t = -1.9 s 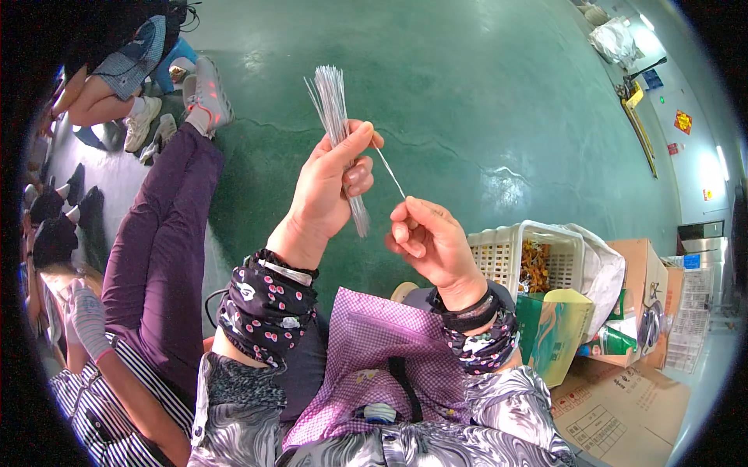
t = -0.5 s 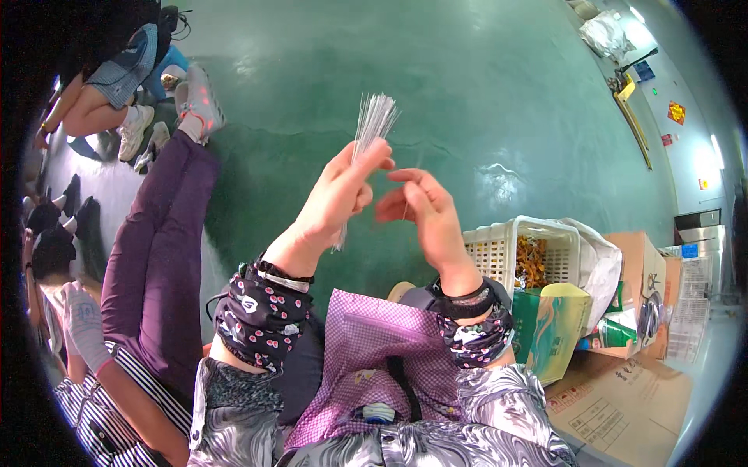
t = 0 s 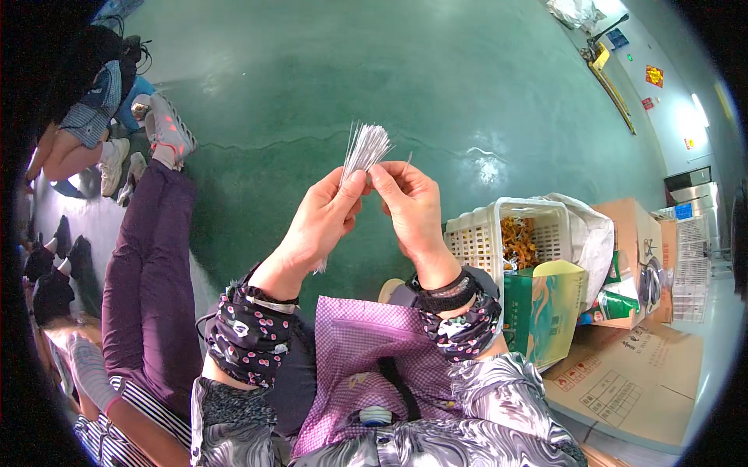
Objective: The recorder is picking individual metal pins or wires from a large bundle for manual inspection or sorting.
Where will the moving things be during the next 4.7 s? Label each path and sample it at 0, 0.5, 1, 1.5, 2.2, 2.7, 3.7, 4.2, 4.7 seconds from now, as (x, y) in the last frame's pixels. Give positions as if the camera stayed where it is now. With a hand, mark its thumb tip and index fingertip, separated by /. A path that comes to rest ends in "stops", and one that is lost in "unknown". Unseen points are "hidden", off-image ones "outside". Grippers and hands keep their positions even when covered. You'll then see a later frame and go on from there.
bundle of thin silver wires: (349, 187) (342, 185) (341, 183) (315, 176) (322, 171) (325, 176) (381, 197) (312, 163) (297, 160)
single thin silver wire: hidden (367, 171) (370, 173) (431, 232) (368, 215) (373, 205) (367, 180) (364, 169) (349, 188)
left hand: (363, 173)/(373, 189) (360, 170)/(364, 182) (360, 173)/(361, 187) (333, 158)/(338, 166) (353, 171)/(362, 164) (358, 177)/(364, 180) (371, 201)/(376, 184) (355, 173)/(358, 179) (338, 158)/(339, 153)
right hand: (380, 171)/(373, 174) (384, 170)/(377, 171) (387, 168)/(382, 165) (461, 145)/(447, 142) (372, 187)/(356, 199) (374, 191)/(359, 204) (378, 197)/(364, 206) (374, 187)/(362, 198) (359, 203)/(351, 212)

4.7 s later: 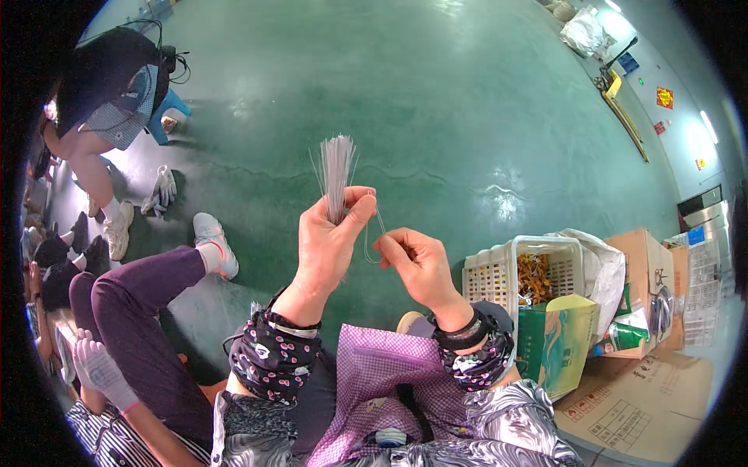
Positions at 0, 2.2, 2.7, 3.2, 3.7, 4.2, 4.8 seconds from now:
bundle of thin silver wires: (335, 198) (343, 187) (342, 188) (343, 186) (342, 187) (321, 177) (314, 190)
single thin silver wire: (381, 226) (389, 216) (395, 211) (393, 212) (389, 219) (379, 216) (366, 213)
left hand: (373, 199)/(373, 194) (370, 179)/(369, 183) (368, 176)/(368, 181) (369, 175)/(368, 178) (370, 175)/(367, 180) (355, 179)/(357, 186) (334, 175)/(338, 176)
right hand: (390, 241)/(381, 249) (403, 236)/(404, 233) (417, 225)/(411, 239) (409, 228)/(409, 230) (403, 236)/(400, 241) (406, 234)/(408, 253) (393, 232)/(381, 251)

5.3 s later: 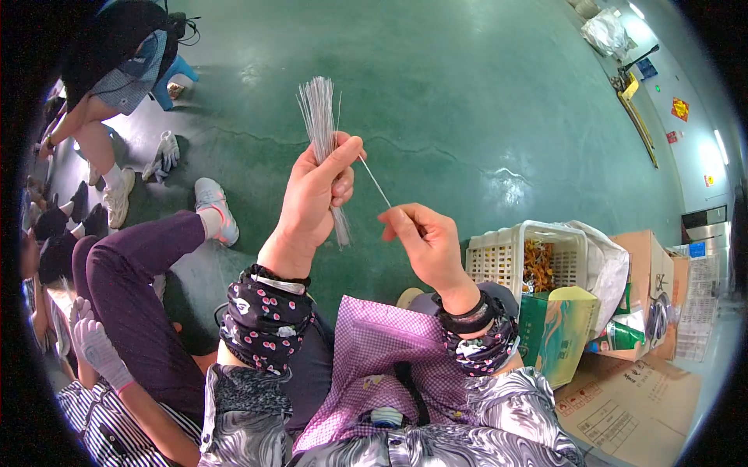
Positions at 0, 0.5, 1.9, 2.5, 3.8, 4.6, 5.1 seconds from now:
bundle of thin silver wires: (326, 158) (375, 187) (390, 451) (386, 448) (323, 440) (349, 434) (331, 439)
left hand: (353, 143)/(354, 146) (410, 195)/(406, 193) (389, 462)/(402, 454) (391, 462)/(390, 453) (339, 455)/(336, 447) (371, 451)/(380, 446) (353, 445)/(362, 449)
right hand: (397, 216)/(389, 220) (401, 206)/(385, 204) outside (449, 464)/(438, 461) (467, 441)/(466, 440) (418, 436)/(408, 418) (350, 447)/(346, 438)

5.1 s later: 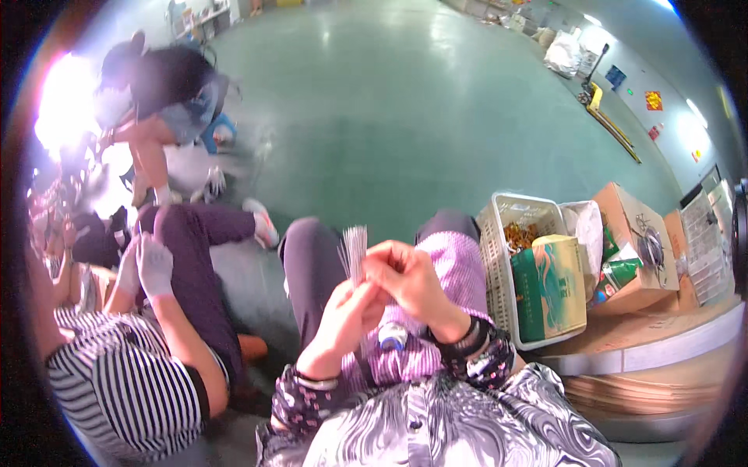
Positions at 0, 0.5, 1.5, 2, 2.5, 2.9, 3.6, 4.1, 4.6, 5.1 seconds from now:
bundle of thin silver wires: (356, 278) (367, 289) (366, 290) (365, 293) (357, 270) (337, 265) (351, 281) (322, 275) (224, 298) (375, 337)
single thin silver wire: hidden hidden (382, 261) (428, 250) (398, 275) (390, 271) (392, 277) (385, 288) (340, 262) (410, 266)
left hand: (374, 281)/(381, 295) (374, 282)/(389, 301) (374, 278)/(389, 293) (374, 286)/(390, 300) (390, 272)/(401, 262) (366, 259)/(379, 245) (381, 278)/(386, 257) (363, 277)/(363, 277) (245, 270)/(254, 265) (411, 339)/(415, 336)
right hand: (371, 265)/(368, 264) (386, 263)/(382, 263) (393, 263)/(388, 259) (486, 214)/(477, 215) (405, 281)/(397, 282) (401, 287)/(393, 290) (403, 289)/(395, 295) (403, 296)/(400, 298) (429, 275)/(421, 282) (411, 277)/(399, 299)

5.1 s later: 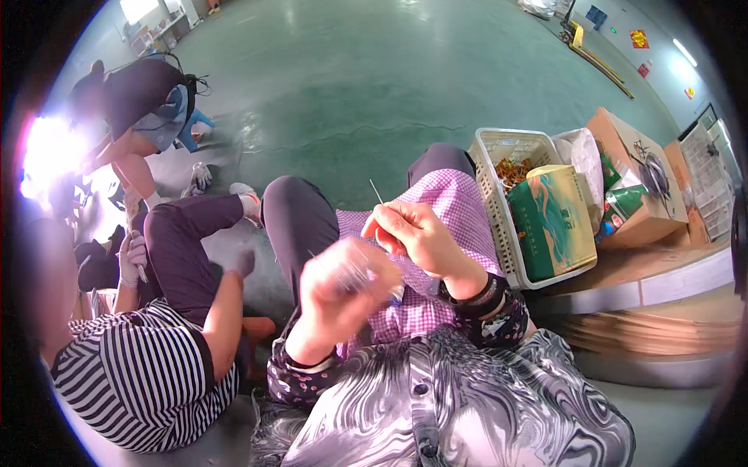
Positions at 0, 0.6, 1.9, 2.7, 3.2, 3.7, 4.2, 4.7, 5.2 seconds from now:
bundle of thin silver wires: (348, 278) (318, 229) (279, 234) (292, 237) (288, 236) (284, 236) (286, 240) (291, 224) (289, 230)
single thin silver wire: (380, 198) (370, 234) (348, 237) (354, 247) (354, 246) (356, 250) (357, 253) (358, 239) (355, 244)
left hand: (390, 277)/(392, 272) (363, 229)/(364, 226) (310, 222)/(310, 226) (314, 227)/(315, 232) unknown
right hand: (383, 209)/(375, 237) (374, 251)/(373, 261) (373, 255)/(378, 243) (378, 260)/(374, 264) (378, 260)/(380, 253) (384, 257)/(379, 271) (379, 268)/(377, 260) (387, 249)/(381, 266) (384, 259)/(383, 267)

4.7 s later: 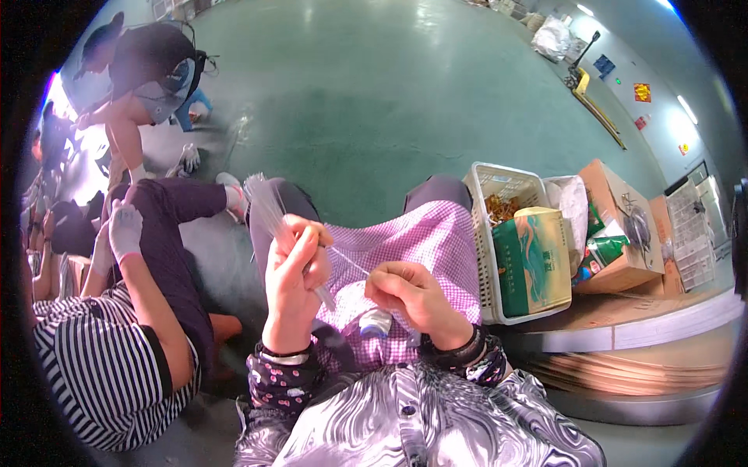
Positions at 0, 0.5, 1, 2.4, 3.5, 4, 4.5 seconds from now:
bundle of thin silver wires: (286, 237) (283, 243) (282, 239) (330, 248) (318, 247) (331, 253) (281, 244)
single thin silver wire: (353, 263) (349, 267) (345, 264) (376, 251) hidden (367, 256) (351, 259)
left hand: (311, 234)/(311, 235) (308, 236)/(310, 240) (311, 230)/(315, 234) (352, 249)/(359, 254) (342, 253)/(352, 258) (362, 256)/(363, 245) (311, 234)/(315, 237)
right hand: (379, 276)/(371, 292) (375, 286)/(372, 293) (372, 292)/(372, 286) (380, 262)/(367, 264) (379, 271)/(385, 267) (374, 267)/(371, 270) (377, 276)/(375, 281)

